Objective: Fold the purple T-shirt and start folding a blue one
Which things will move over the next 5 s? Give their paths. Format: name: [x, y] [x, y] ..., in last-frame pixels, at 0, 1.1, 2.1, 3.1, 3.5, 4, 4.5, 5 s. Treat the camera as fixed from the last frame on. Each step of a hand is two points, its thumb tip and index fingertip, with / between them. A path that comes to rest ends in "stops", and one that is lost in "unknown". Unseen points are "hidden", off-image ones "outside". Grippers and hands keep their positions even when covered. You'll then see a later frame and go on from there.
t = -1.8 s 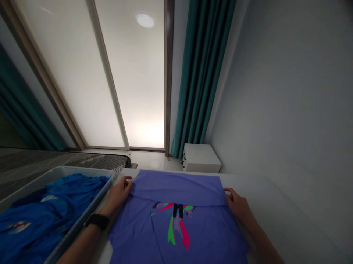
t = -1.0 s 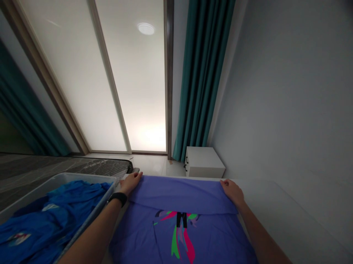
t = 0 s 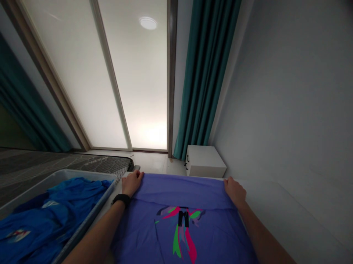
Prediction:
left hand: [142, 172]/[140, 177] [143, 174]/[142, 178] [143, 175]/[142, 178] [141, 174]/[141, 173] [179, 204]/[180, 198] [184, 205]/[183, 207] stops
right hand: [225, 179]/[228, 183] [213, 185]/[211, 178] [184, 192]/[183, 181] [188, 206]/[185, 206] [189, 199]/[187, 202] [199, 192]/[199, 183] [200, 187]/[201, 179] [223, 182]/[224, 177]

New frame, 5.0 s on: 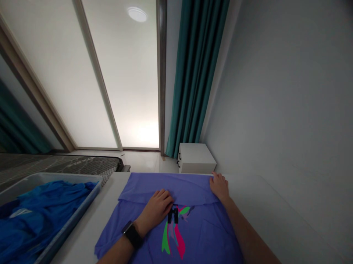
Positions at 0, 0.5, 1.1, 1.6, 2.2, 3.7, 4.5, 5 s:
left hand: [171, 203]/[173, 205] [171, 204]/[172, 206] [172, 205]/[173, 206] [172, 201]/[176, 194] [178, 189]/[178, 178] [152, 192]/[153, 180] [153, 192]/[153, 181] [135, 182]/[135, 174]
right hand: [212, 177]/[213, 173] [213, 175]/[209, 170] [180, 188]/[179, 178] [180, 189]/[180, 179] [192, 185]/[191, 177] [197, 189]/[200, 179] [204, 185]/[209, 177] [205, 186]/[209, 177]

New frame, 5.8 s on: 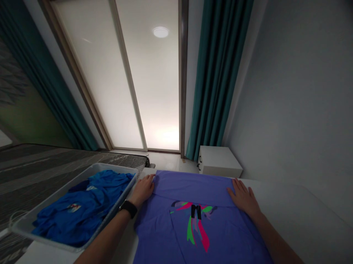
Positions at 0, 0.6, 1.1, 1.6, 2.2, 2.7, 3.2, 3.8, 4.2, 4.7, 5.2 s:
purple T-shirt: [196, 219] [196, 216] [196, 214] [196, 215] [196, 215] [197, 215] [198, 225] [197, 248] [200, 263] stops
left hand: [152, 183]/[156, 176] [169, 175]/[175, 171] [163, 171]/[166, 172] [163, 172]/[165, 172] [163, 169]/[164, 169] [164, 169]/[164, 169] [161, 173]/[159, 173] [152, 185]/[150, 185] [144, 211]/[146, 212] [144, 218]/[140, 224] [141, 217]/[139, 211]
right hand: [229, 189]/[233, 181] [232, 187]/[227, 179] [231, 181]/[227, 178] [231, 180]/[229, 180] [235, 180]/[231, 180] [236, 180]/[234, 178] [247, 185]/[246, 185] [259, 205]/[258, 203] [270, 229]/[261, 230] [262, 237]/[267, 236] [270, 240]/[266, 228]

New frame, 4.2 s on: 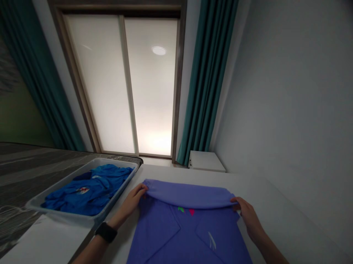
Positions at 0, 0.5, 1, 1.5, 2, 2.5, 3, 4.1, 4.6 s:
purple T-shirt: [188, 223] [187, 225] [186, 227] [188, 230] [188, 231] [187, 231] [188, 232] [188, 221] [187, 220]
left hand: [147, 189]/[147, 192] [145, 196]/[141, 203] [143, 195]/[140, 194] [141, 198]/[140, 195] [137, 201]/[138, 199] [135, 203]/[136, 201] [156, 204]/[161, 192] [173, 194]/[171, 183] [173, 194]/[171, 183]
right hand: [236, 198]/[231, 202] [232, 206]/[236, 207] [238, 209]/[236, 203] [237, 211]/[234, 205] [237, 211]/[235, 206] [237, 211]/[234, 207] [211, 207]/[209, 197] [205, 191]/[208, 184] [213, 190]/[217, 183]

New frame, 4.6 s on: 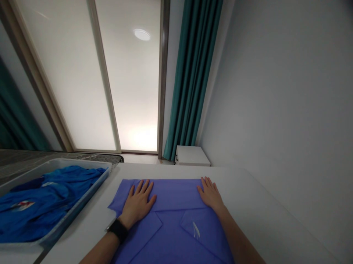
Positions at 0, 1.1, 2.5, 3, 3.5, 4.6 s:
purple T-shirt: [170, 222] [175, 220] [174, 216] [173, 218] [173, 219] [174, 221]
left hand: [154, 196]/[153, 183] [151, 195]/[152, 184] [128, 190]/[127, 182] [119, 189]/[125, 175] [130, 197]/[135, 181] [149, 195]/[149, 182]
right hand: [198, 187]/[202, 178] [154, 195]/[153, 185] [152, 196]/[154, 185] [152, 196]/[154, 185] [152, 196]/[154, 185] [156, 195]/[160, 182]

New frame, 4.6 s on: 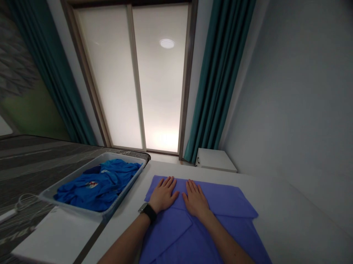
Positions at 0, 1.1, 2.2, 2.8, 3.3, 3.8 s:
purple T-shirt: [202, 222] [197, 224] [194, 220] [191, 215] stops
left hand: [178, 192]/[177, 181] [178, 191]/[178, 179] [183, 191]/[183, 180] [236, 195]/[233, 184] [236, 196]/[234, 186] [238, 197]/[234, 186]
right hand: [184, 193]/[187, 182] [223, 195]/[228, 186] [239, 188]/[239, 190] [242, 188]/[238, 189] [238, 187]/[239, 190] [244, 189]/[241, 189]

